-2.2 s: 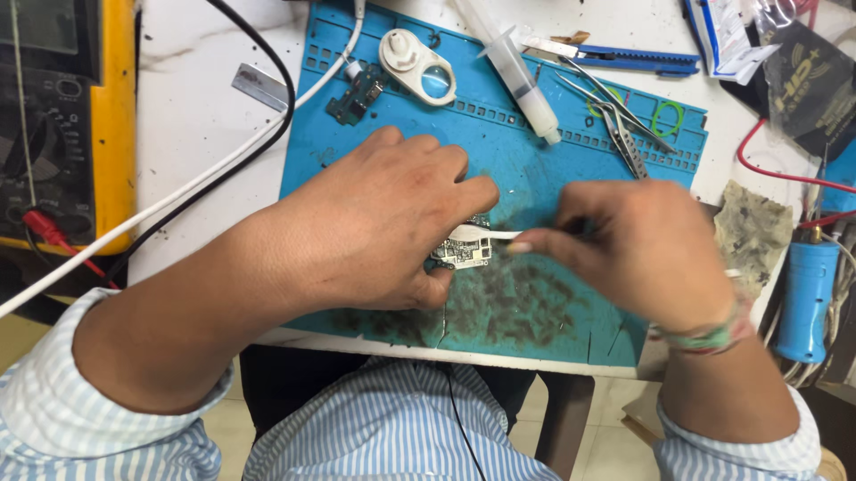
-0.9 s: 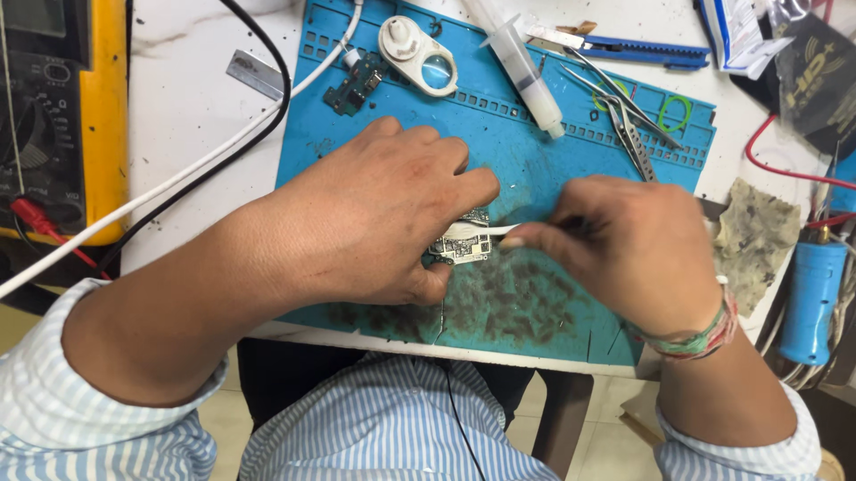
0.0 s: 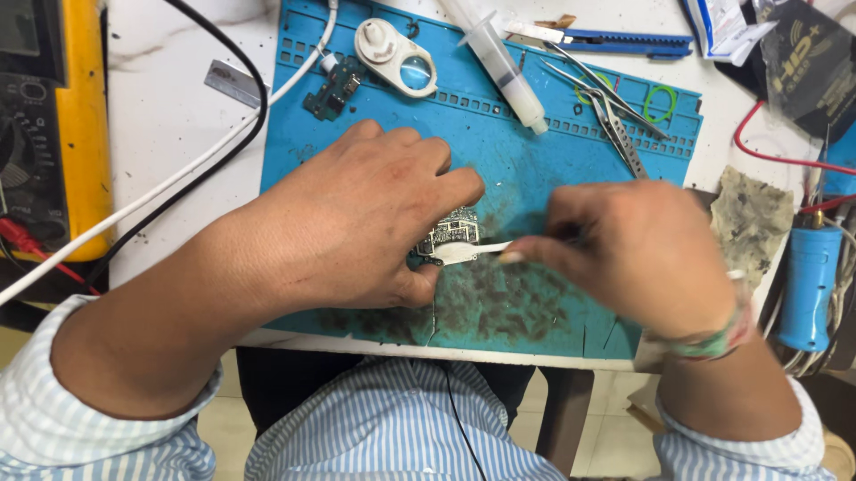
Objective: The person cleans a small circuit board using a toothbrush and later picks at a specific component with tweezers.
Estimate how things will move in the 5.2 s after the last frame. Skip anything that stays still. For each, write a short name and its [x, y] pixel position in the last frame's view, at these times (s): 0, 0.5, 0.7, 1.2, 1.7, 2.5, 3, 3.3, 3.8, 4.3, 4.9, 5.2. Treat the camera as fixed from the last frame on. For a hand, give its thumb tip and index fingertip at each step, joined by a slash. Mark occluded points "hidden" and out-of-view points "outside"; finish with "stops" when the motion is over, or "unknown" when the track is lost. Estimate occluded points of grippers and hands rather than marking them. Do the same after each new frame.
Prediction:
white and yellow toothbrush: [503, 246] [476, 255] [499, 245] [516, 223] [500, 222] [509, 219] [523, 229] [527, 239] [526, 235] [507, 232] [513, 219] [504, 219]
right hand: [513, 259]/[561, 240] [489, 270]/[539, 252] [504, 254]/[555, 241] [527, 234]/[576, 221] [520, 233]/[541, 220] [523, 228]/[573, 217] [539, 237]/[596, 222] [538, 241]/[588, 229] [542, 240]/[599, 225] [530, 241]/[582, 225] [529, 226]/[581, 213] [517, 229]/[568, 217]

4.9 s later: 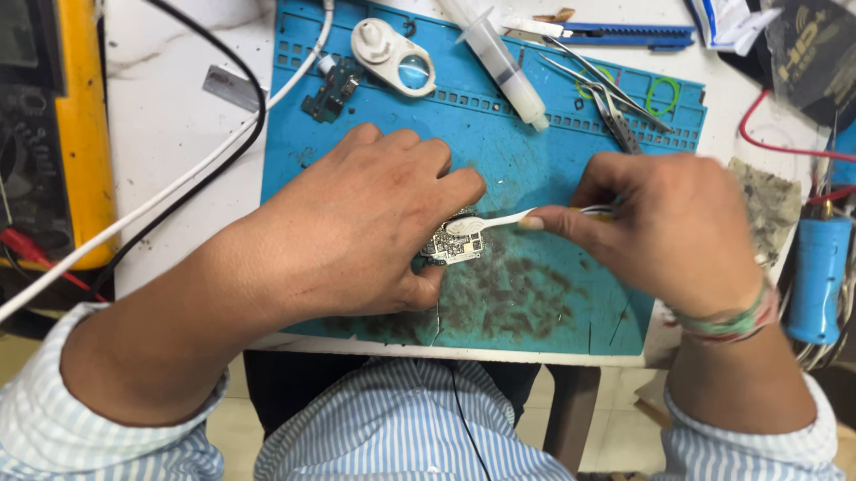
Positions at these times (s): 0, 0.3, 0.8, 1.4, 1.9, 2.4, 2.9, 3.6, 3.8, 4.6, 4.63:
white and yellow toothbrush: [516, 218] [507, 218] [513, 217] [503, 223] [513, 220] [521, 232] [519, 238] [500, 245] [485, 232] [526, 216] [524, 216]
left hand: [428, 276]/[456, 200] [429, 277]/[449, 204] [435, 278]/[455, 202] [422, 275]/[447, 204] [431, 281]/[453, 202] [422, 274]/[449, 203] [426, 278]/[460, 199] [423, 280]/[451, 201] [423, 271]/[439, 202] [446, 276]/[428, 201] [446, 280]/[430, 199]
right hand: [532, 225]/[586, 209] [520, 227]/[572, 214] [526, 226]/[584, 210] [512, 236]/[570, 227] [531, 228]/[582, 215] [540, 239]/[595, 222] [536, 245]/[587, 227] [518, 254]/[567, 238] [502, 241]/[548, 225] [550, 229]/[599, 211] [549, 228]/[598, 210]

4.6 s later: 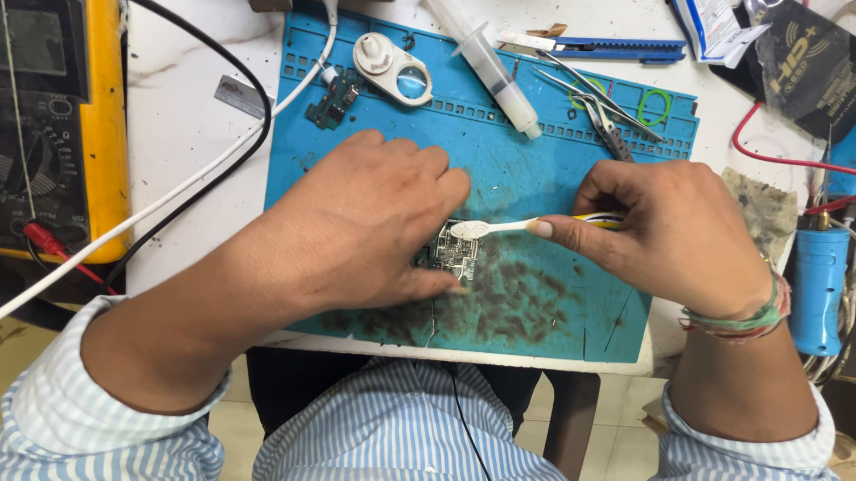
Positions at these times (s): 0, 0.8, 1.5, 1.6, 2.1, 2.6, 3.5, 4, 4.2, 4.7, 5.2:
white and yellow toothbrush: [522, 224] [514, 224] [490, 231] [505, 226] [487, 233] [496, 227] [488, 231] [496, 234] [527, 234] [504, 254] [489, 263]
left hand: [445, 286]/[430, 208] [426, 300]/[433, 222] stops
right hand: [545, 236]/[593, 219] [532, 231]/[590, 209] [506, 246]/[553, 230] [517, 237]/[567, 216] [507, 250]/[556, 234] [506, 236]/[553, 220] [505, 246]/[550, 232] [506, 247]/[551, 229] [536, 239]/[598, 231] [514, 262]/[565, 245] [507, 277]/[554, 257]

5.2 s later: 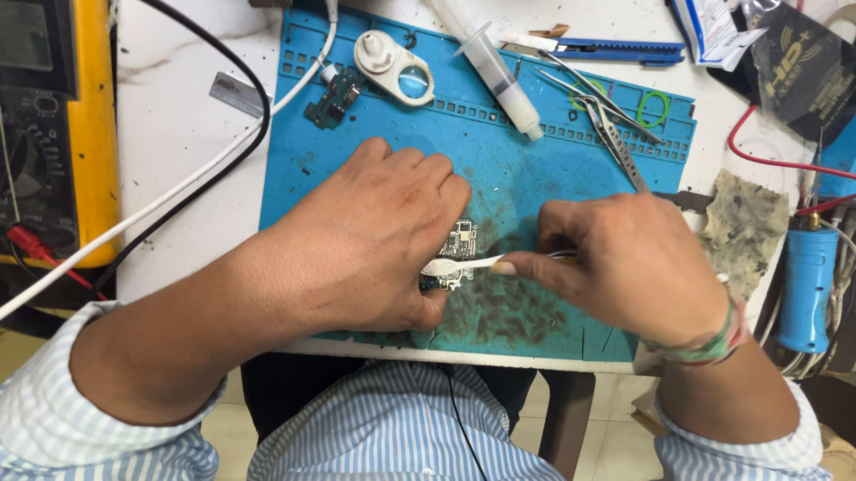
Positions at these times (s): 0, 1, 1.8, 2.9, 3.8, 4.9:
white and yellow toothbrush: [491, 261] [512, 254] [515, 239] [496, 229] [517, 223] [495, 257]
right hand: [509, 275]/[556, 256] [522, 256]/[570, 235] [529, 245]/[579, 226] [513, 244]/[561, 227] [537, 235]/[587, 220] [508, 269]/[553, 243]

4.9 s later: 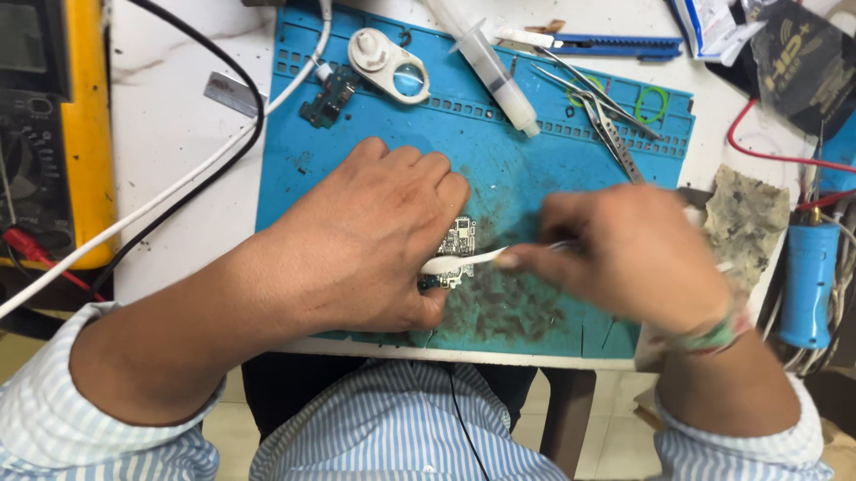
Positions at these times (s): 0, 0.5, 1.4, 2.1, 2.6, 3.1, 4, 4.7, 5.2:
white and yellow toothbrush: [492, 255] [470, 272] [488, 255] [516, 221] [513, 224] [495, 234] [502, 260] [489, 250] [515, 231]
right hand: [505, 267]/[550, 241] [487, 281]/[525, 259] [505, 269]/[547, 246] [541, 229]/[585, 220] [529, 232]/[581, 222] [514, 246]/[557, 234] [515, 262]/[560, 237] [505, 261]/[537, 241] [530, 237]/[578, 221]

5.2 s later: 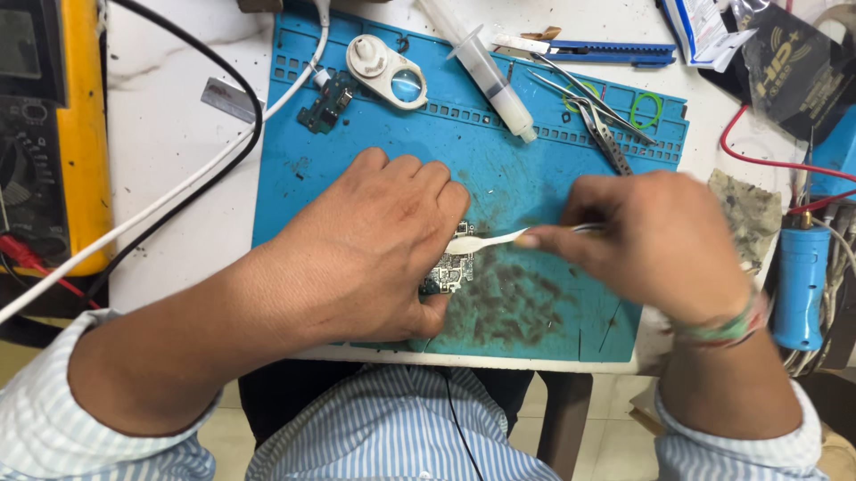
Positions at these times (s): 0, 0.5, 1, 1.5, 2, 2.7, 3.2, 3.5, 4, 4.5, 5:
white and yellow toothbrush: [512, 237] [513, 236] [475, 259] [502, 243] [519, 230] [485, 249] [517, 235] [512, 245] [511, 256] [484, 272] [480, 239]
right hand: [528, 242]/[574, 226] [529, 238]/[581, 223] [495, 270]/[530, 245] [518, 253]/[552, 233] [534, 233]/[590, 215] [502, 263]/[535, 243] [527, 237]/[571, 223] [526, 250]/[569, 230] [521, 262]/[570, 234] [503, 281]/[532, 253] [493, 255]/[542, 235]

